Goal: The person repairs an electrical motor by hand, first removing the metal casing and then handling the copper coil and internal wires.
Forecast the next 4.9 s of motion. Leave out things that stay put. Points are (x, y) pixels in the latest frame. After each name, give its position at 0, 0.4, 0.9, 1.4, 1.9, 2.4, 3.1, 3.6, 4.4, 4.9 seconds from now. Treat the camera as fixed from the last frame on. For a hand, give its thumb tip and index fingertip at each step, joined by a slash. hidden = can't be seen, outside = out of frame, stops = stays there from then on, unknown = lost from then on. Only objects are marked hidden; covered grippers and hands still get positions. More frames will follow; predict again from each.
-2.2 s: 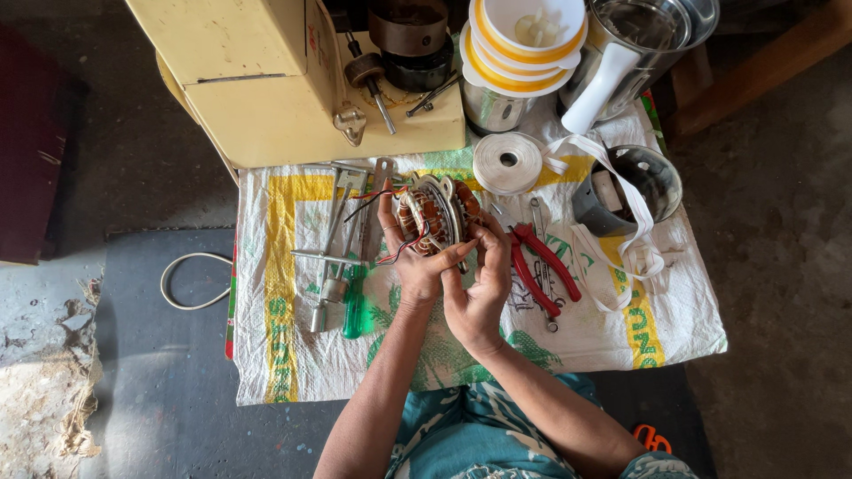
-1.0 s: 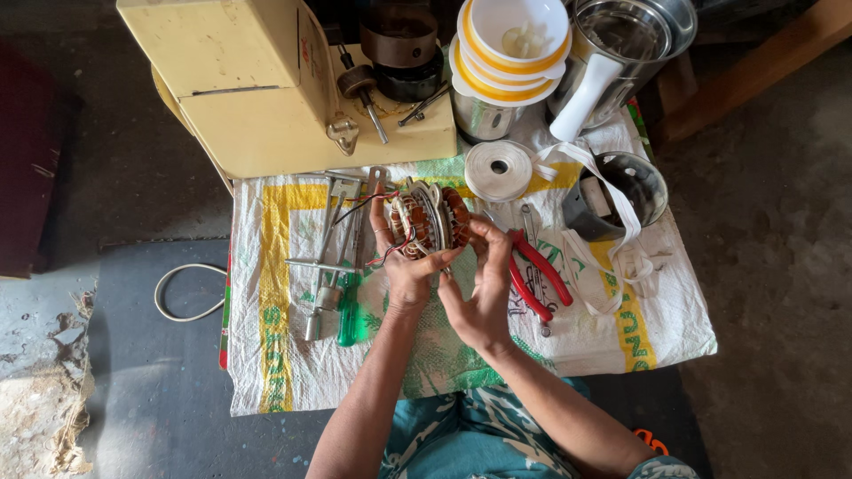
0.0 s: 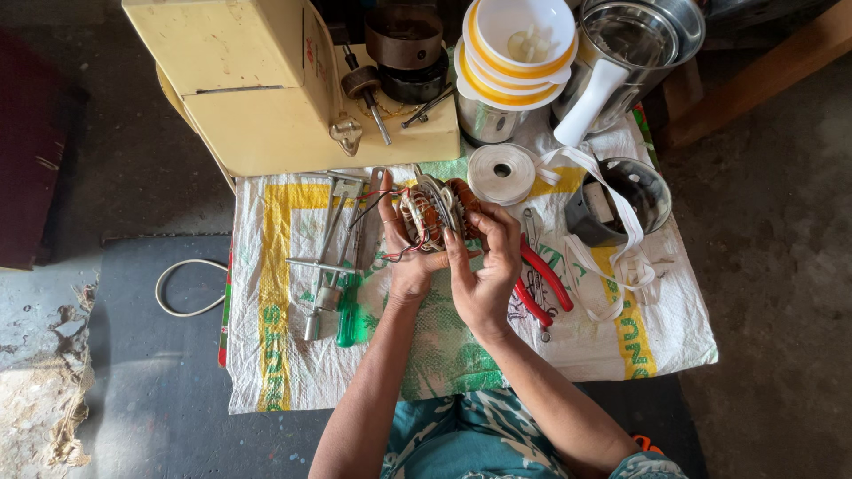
left hand: (467, 253)/(386, 174) (464, 246)/(389, 176) (461, 254)/(396, 177) (462, 252)/(399, 178) (464, 245)/(398, 177) (471, 250)/(393, 163) (466, 251)/(409, 164) (466, 254)/(426, 173) (468, 256)/(424, 173) (468, 264)/(413, 170)

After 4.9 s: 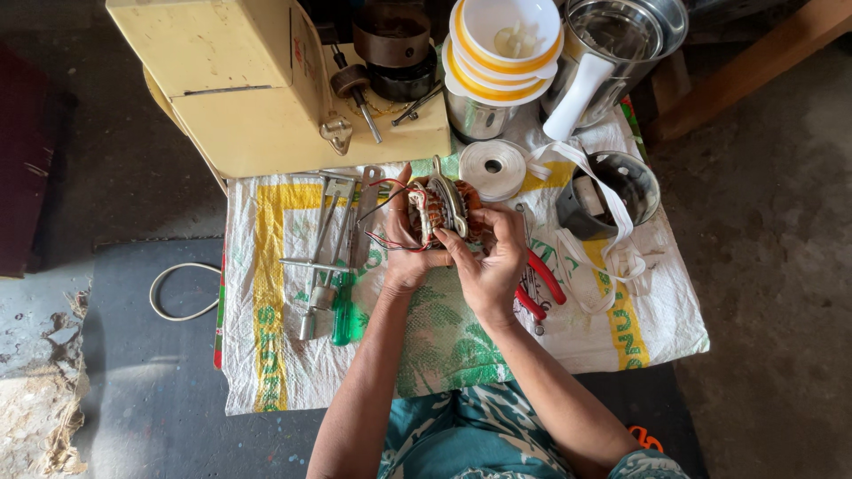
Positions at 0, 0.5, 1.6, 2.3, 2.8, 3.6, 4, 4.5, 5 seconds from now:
left hand: (463, 259)/(407, 167) (462, 260)/(409, 171) (464, 261)/(408, 174) (464, 255)/(421, 178) (445, 303)/(395, 216) (434, 255)/(418, 223) (427, 257)/(416, 236) stops
right hand: (443, 232)/(471, 214) (447, 237)/(471, 215) (448, 242)/(470, 226) (448, 242)/(468, 226) (449, 244)/(488, 216) (452, 225)/(476, 197) stops

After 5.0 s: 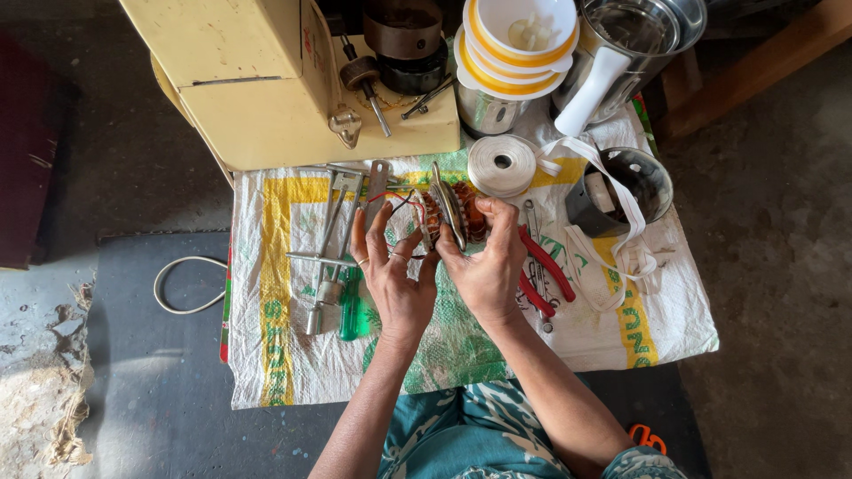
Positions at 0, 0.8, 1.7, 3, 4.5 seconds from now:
left hand: (430, 257)/(421, 238) (431, 246)/(401, 220) (443, 224)/(418, 198) (444, 230)/(424, 209) (448, 241)/(431, 218)
right hand: (442, 227)/(482, 202) (485, 194)/(474, 192) (481, 201)/(472, 186) (457, 230)/(476, 209) (497, 217)/(499, 197)

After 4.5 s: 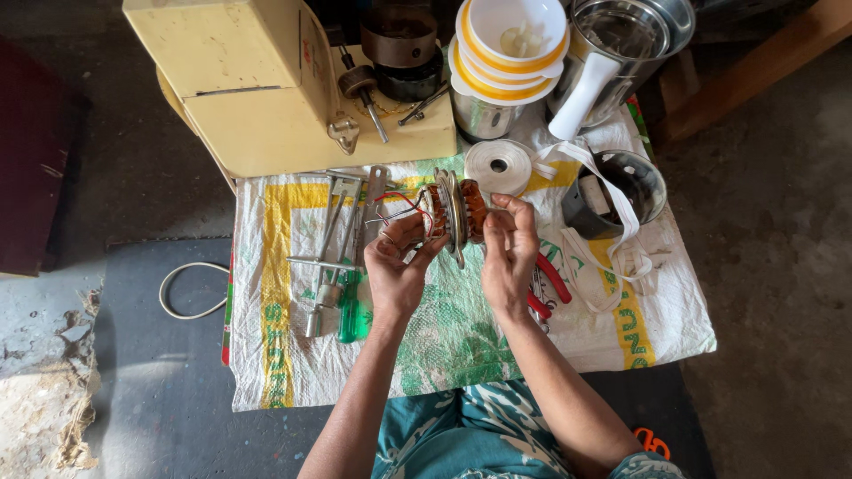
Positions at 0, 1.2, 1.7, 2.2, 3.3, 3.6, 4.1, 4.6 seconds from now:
left hand: (444, 242)/(428, 220) (458, 250)/(435, 227) (454, 250)/(437, 230) (455, 250)/(435, 230) (450, 249)/(436, 228) (453, 251)/(432, 230) (459, 256)/(433, 231) (458, 257)/(433, 228)
right hand: (491, 218)/(493, 198) (480, 221)/(480, 198) (479, 222)/(480, 198) (478, 223)/(479, 199) (477, 222)/(478, 198) (476, 224)/(477, 199) (479, 230)/(476, 216) (469, 234)/(470, 216)

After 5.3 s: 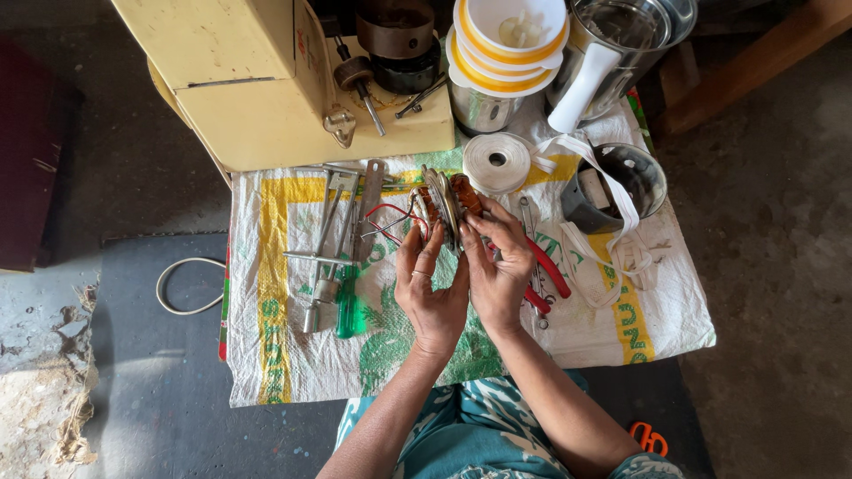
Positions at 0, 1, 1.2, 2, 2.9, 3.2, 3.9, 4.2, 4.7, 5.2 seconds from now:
left hand: (462, 254)/(437, 225) (462, 257)/(440, 230) (461, 259)/(441, 232) (463, 258)/(444, 230) (468, 256)/(447, 230) (467, 256)/(446, 230) (467, 257)/(446, 229) (458, 262)/(410, 241) (445, 232)/(427, 231) (442, 236)/(424, 219)
right hand: (464, 229)/(468, 217) (463, 231)/(471, 217) (464, 231)/(469, 216) (465, 227)/(469, 214) (464, 225)/(467, 220) (464, 224)/(467, 219) (464, 225)/(467, 220) (471, 227)/(502, 196) (461, 230)/(479, 187) (461, 225)/(474, 202)

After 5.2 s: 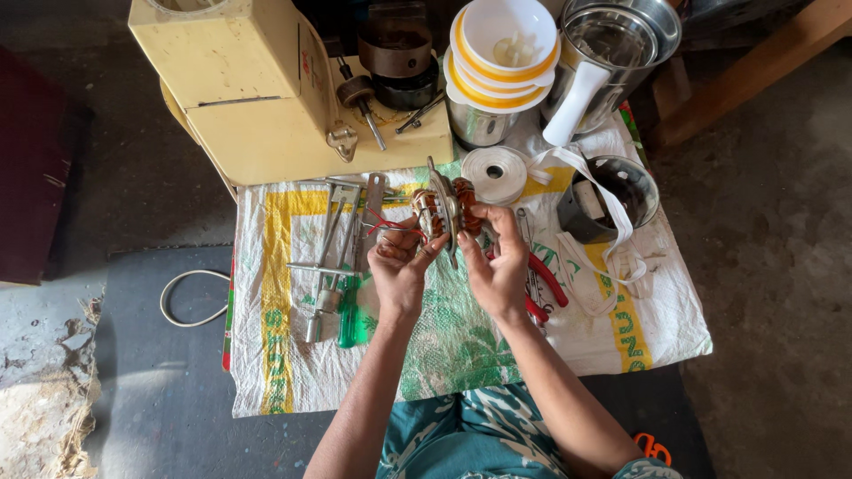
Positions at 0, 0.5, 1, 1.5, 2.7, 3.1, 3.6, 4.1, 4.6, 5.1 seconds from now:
left hand: (440, 243)/(423, 227) (443, 245)/(424, 225) (442, 245)/(424, 225) (441, 244)/(421, 225) (442, 249)/(423, 229) (442, 250)/(423, 232) (442, 258)/(424, 236) (444, 267)/(429, 240) (457, 299)/(393, 271) (454, 248)/(426, 222)
right hand: (458, 231)/(470, 210) (450, 236)/(467, 224) (452, 238)/(465, 223) (449, 238)/(464, 222) (449, 237)/(462, 218) (449, 237)/(461, 220) (450, 239)/(478, 208) (466, 219)/(473, 195) (470, 218)/(487, 196) (462, 213)/(475, 194)

